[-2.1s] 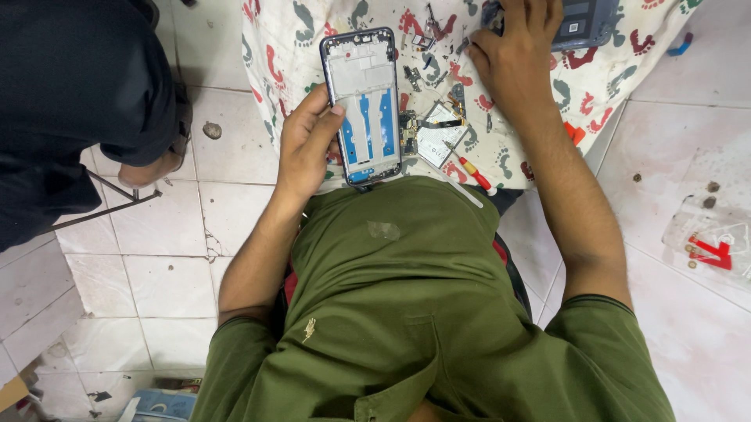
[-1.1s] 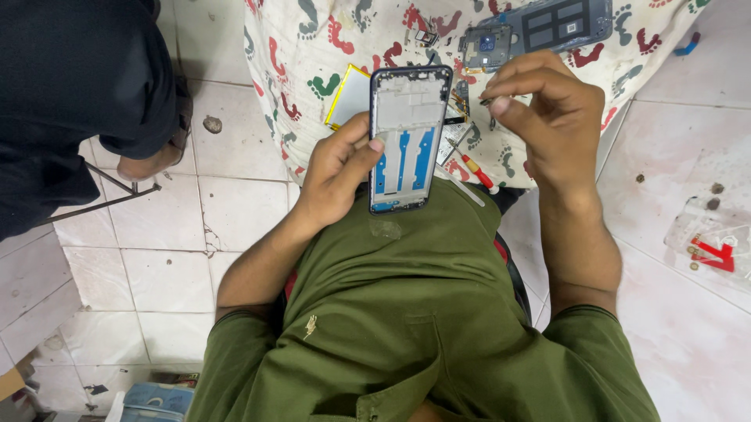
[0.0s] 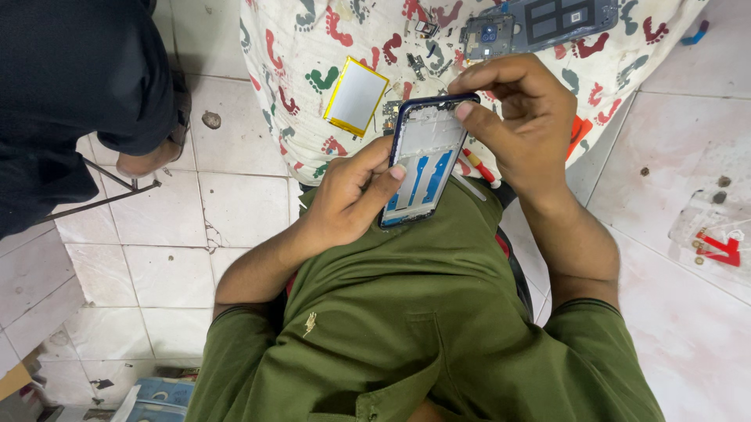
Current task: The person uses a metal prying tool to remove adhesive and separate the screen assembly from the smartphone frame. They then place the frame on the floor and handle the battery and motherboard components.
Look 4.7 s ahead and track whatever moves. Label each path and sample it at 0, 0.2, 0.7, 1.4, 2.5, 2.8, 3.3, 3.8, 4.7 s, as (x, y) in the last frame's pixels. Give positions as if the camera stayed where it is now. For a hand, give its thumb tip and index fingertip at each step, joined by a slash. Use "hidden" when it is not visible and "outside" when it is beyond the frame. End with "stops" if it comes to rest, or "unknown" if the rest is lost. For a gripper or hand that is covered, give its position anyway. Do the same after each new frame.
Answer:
blue smartphone frame: (426, 159) (426, 160) (429, 168) (432, 169) (427, 147) (312, 69) (310, 87) (328, 90) (335, 97)
tiny gold and black flex part: hidden hidden hidden hidden hidden (477, 60) (442, 68) (464, 57) hidden
left hand: (398, 169)/(414, 136) (399, 171)/(413, 137) (408, 182)/(419, 143) (412, 191)/(421, 146) (390, 142)/(408, 115) (291, 80)/(290, 37) (321, 102)/(292, 28) (349, 120)/(316, 37) (352, 123)/(326, 42)
right hand: (461, 109)/(474, 84) (461, 106)/(453, 87) (466, 113)/(458, 104) (467, 122)/(461, 115) (475, 99)/(476, 68) (495, 70)/(495, 49) (445, 70)/(441, 59) (475, 62)/(470, 53) (460, 80)/(459, 68)

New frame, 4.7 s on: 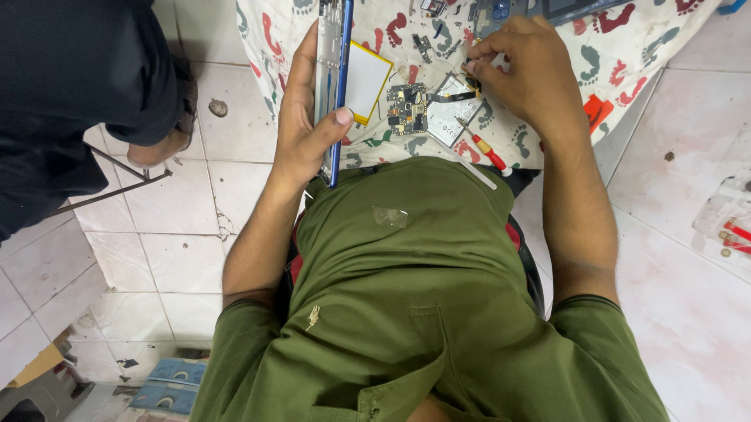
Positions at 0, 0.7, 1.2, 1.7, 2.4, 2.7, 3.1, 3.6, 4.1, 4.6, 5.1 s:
silver battery with printed label: (452, 111) (452, 111) (452, 111) (452, 111) (452, 111) (452, 111) (452, 111) (452, 111) (452, 111) (457, 119) (486, 108)
small circuit board with black ribbon cable: (472, 84) (472, 84) (472, 84) (472, 84) (472, 84) (472, 84) (472, 84) (472, 84) (472, 84) (490, 82) (476, 83)
right hand: (469, 63)/(468, 50) (442, 25)/(436, 10) unknown

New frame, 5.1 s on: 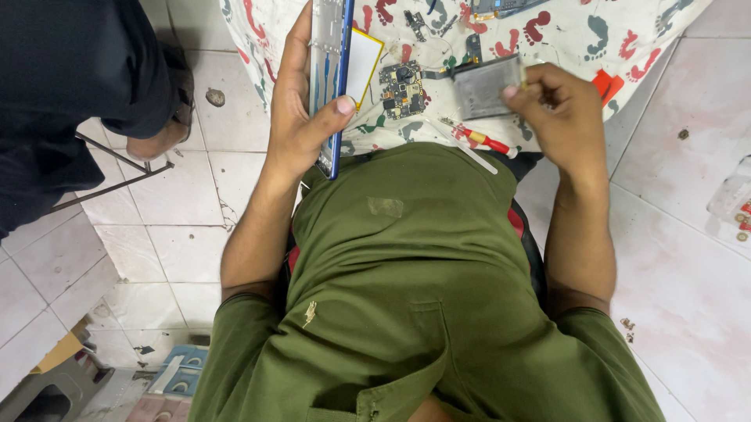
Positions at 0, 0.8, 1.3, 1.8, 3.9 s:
blue smartphone frame: (331, 71) (325, 70) (325, 75) (321, 73) (315, 72)
silver battery with printed label: (488, 88) (548, 74) stops
dark blue phone back cover: (512, 5) (512, 5) (512, 5) hidden (602, 7)
left hand: (350, 104)/(320, 8) (345, 100)/(312, 8) (344, 104)/(310, 12) (340, 103)/(307, 11) (339, 99)/(301, 5)
right hand: (510, 92)/(514, 88) (526, 92)/(557, 64) (422, 115)/(435, 63) (434, 45)/(439, 37) (573, 20)/(601, 3)

